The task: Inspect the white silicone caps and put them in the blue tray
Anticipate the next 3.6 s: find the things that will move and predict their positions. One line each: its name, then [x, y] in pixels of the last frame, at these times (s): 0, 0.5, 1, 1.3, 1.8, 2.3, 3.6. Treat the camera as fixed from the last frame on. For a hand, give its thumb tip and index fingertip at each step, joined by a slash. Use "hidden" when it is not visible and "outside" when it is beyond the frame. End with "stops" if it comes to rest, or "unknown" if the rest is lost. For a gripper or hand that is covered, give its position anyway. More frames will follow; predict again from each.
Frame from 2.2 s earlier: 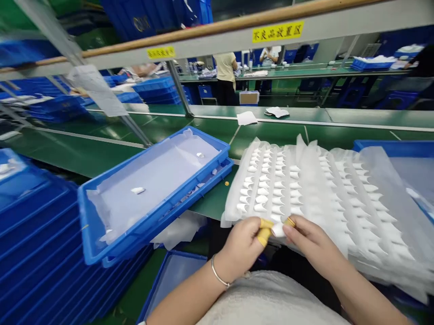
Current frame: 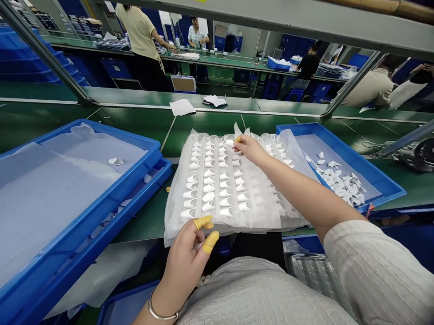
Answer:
white silicone cap: [230, 143] [232, 148] [235, 154] stops
white silicone cap: hidden [200, 243] [202, 234] [220, 222] [222, 223] [223, 228] [225, 223]
left hand: [211, 231]/[209, 221] [201, 215]/[202, 214] [205, 203]/[205, 206] [216, 225]/[216, 210] [225, 233]/[217, 228] [228, 237]/[222, 229] [224, 233]/[221, 229]
right hand: [236, 143]/[237, 146] [240, 150]/[240, 153] [217, 240]/[218, 247] [221, 214]/[226, 220] [217, 229]/[229, 219] [226, 211]/[232, 218] [228, 214]/[235, 224]

